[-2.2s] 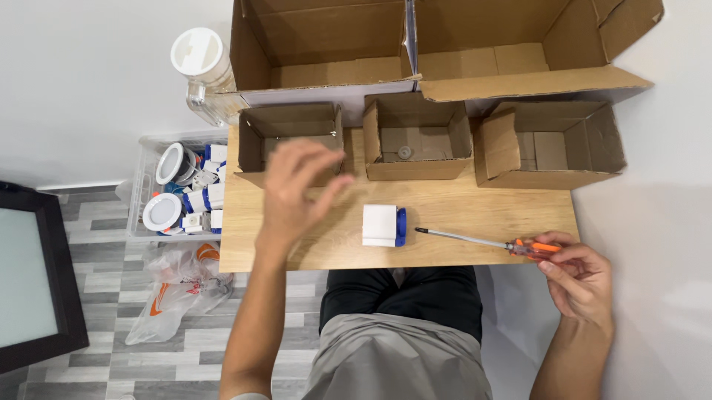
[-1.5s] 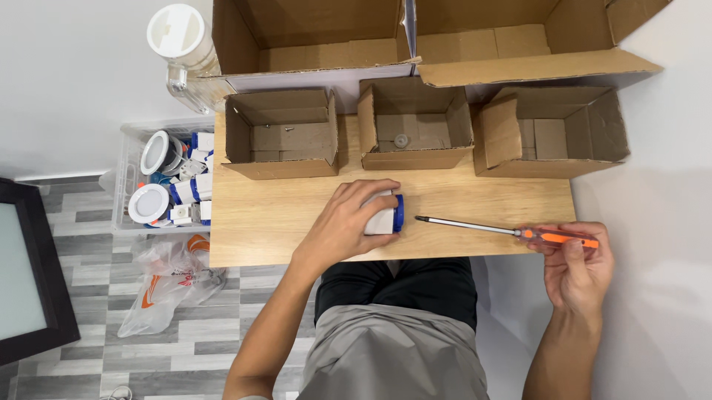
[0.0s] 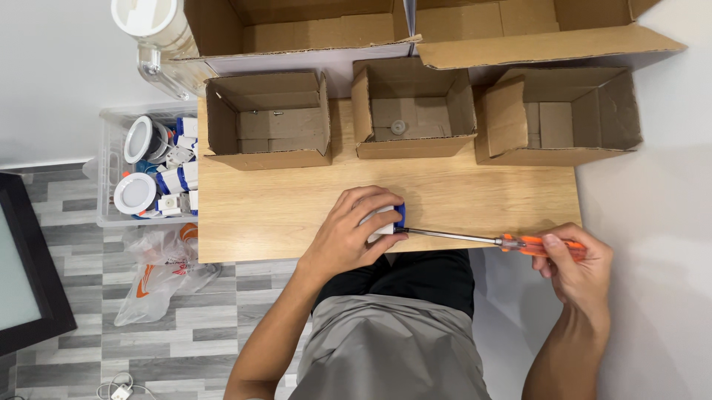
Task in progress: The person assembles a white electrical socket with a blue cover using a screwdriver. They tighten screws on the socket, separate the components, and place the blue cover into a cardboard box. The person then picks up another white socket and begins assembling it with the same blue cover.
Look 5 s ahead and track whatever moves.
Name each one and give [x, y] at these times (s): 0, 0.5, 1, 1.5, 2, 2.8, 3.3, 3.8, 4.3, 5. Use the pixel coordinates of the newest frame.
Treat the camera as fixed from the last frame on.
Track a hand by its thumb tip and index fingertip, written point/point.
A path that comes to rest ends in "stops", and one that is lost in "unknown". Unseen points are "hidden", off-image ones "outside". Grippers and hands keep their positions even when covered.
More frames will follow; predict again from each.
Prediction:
right hand: [549, 240]/[546, 257] [539, 253]/[543, 238] [539, 236]/[520, 227] [530, 251]/[538, 242] [537, 233]/[522, 236] [539, 231]/[521, 227] [524, 255]/[537, 235] [532, 250]/[536, 238] [536, 231]/[520, 246] [540, 252]/[523, 225]

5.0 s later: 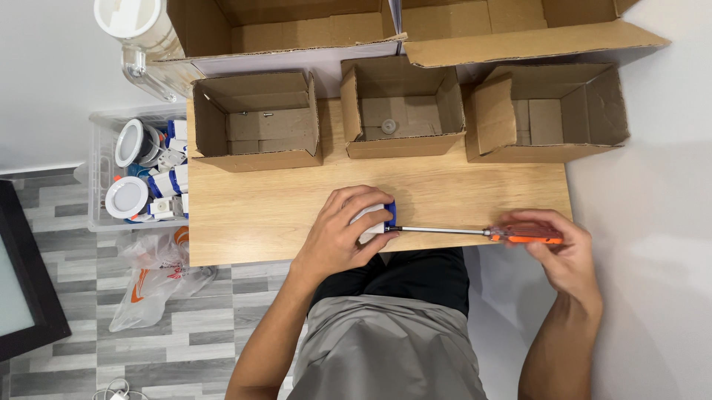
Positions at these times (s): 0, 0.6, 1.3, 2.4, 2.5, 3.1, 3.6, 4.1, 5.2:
left hand: [400, 234]/[392, 223] [399, 235]/[400, 217] [399, 234]/[400, 215] [399, 233]/[397, 216] [399, 233]/[397, 216] [397, 233]/[396, 213] [395, 232]/[396, 213] [401, 235]/[392, 211] [385, 228]/[383, 233]
right hand: [531, 249]/[515, 222] [527, 262]/[535, 246] [529, 258]/[529, 241] [519, 263]/[528, 248] [519, 264]/[532, 265] [526, 258]/[530, 247] [528, 247]/[517, 237] [526, 263]/[541, 267] [525, 263]/[541, 266]

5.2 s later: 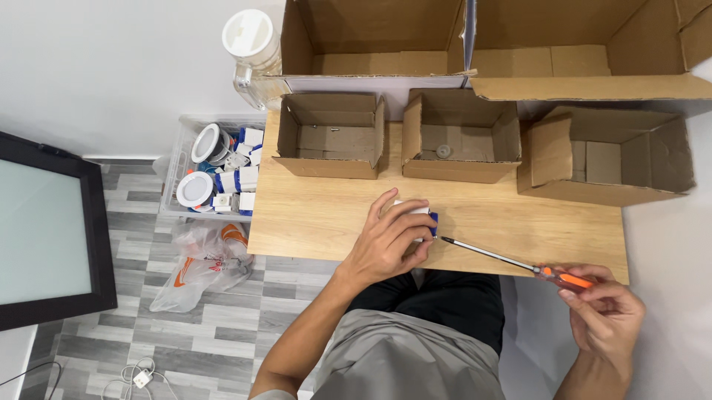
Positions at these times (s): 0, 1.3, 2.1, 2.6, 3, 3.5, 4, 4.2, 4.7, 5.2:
orange-handled screwdriver: [530, 268] [548, 255] [531, 267] [528, 266] [526, 264] [525, 259] [526, 258] [521, 262] [525, 258] [523, 263]
small metal screw: [429, 238] [356, 148] stops
left hand: [430, 241]/[428, 245] [433, 254]/[430, 216] [436, 251]/[435, 234] stops
right hand: [567, 302]/[585, 307] [605, 287]/[608, 279] [594, 288]/[591, 282] [589, 280]/[587, 277] [581, 268]/[578, 284] [571, 279]/[575, 267] [568, 283]/[579, 279] [579, 262]/[552, 270] [562, 283]/[570, 267] [573, 269]/[558, 268]

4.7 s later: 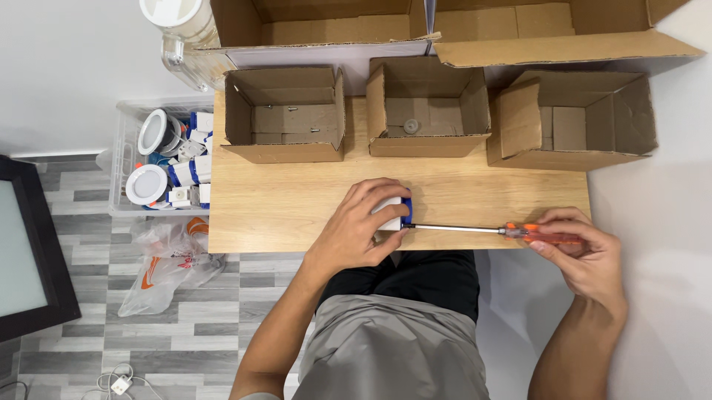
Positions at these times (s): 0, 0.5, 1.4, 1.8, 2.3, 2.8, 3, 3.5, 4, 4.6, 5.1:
right hand: [536, 252]/[543, 236] [546, 238]/[531, 237] [553, 230]/[532, 234] [547, 247]/[552, 236] [539, 242]/[528, 235] [540, 258]/[549, 245] [535, 256]/[550, 239] [539, 262]/[544, 248] [543, 278]/[557, 231] [540, 259]/[548, 255] [548, 240]/[531, 248]

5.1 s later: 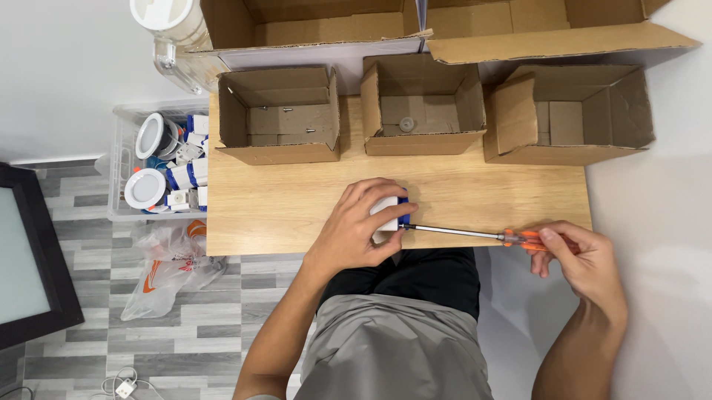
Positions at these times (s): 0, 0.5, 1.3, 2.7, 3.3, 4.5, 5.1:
orange-handled screwdriver: [497, 237] [502, 235] [502, 237] [491, 244] [499, 243] [479, 211] [475, 185]
small metal screw: hidden hidden [407, 223] [400, 208] [408, 203] [379, 198] [350, 192]
left hand: [401, 233]/[416, 214] [401, 233]/[416, 214] [402, 236]/[417, 216] [401, 241]/[413, 221] [400, 242]/[414, 218] [377, 204]/[380, 204] [341, 195]/[347, 203]
right hand: [546, 237]/[529, 245] [543, 259]/[551, 253] [543, 262]/[551, 257] [531, 272]/[531, 256] [537, 274]/[545, 263] [527, 231]/[532, 223] [520, 205]/[524, 196]

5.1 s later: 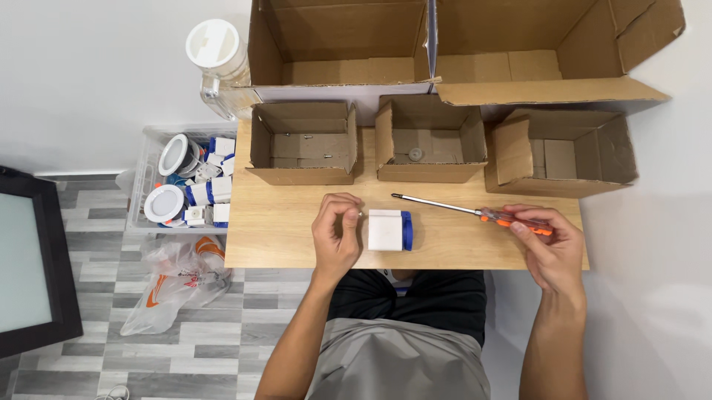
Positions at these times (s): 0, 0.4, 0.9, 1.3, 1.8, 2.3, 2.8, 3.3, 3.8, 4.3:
white socket housing: [385, 230] [385, 230] [385, 230] [385, 230] [389, 228] [374, 223] [366, 214] [358, 205] stops
black rubber gasket: hidden hidden hidden hidden hidden [411, 232] [412, 236] [417, 237] [480, 191] [573, 170]
small metal screw: [362, 213] [355, 222] [340, 185] [328, 155] stops
left hand: [355, 214]/[360, 223] [347, 217]/[352, 238] [312, 146]/[314, 146] [333, 192]/[339, 185] [402, 225]/[402, 208] [374, 218]/[386, 206] [405, 225]/[411, 215] [415, 225]/[415, 225] [452, 202]/[456, 196] [565, 164]/[555, 162]
right hand: [517, 232]/[521, 224] [510, 235]/[513, 227] [504, 238]/[509, 231] [488, 239]/[494, 232] [424, 266]/[433, 222] [412, 258]/[416, 213] [414, 260]/[423, 218] [414, 264]/[431, 220] stops

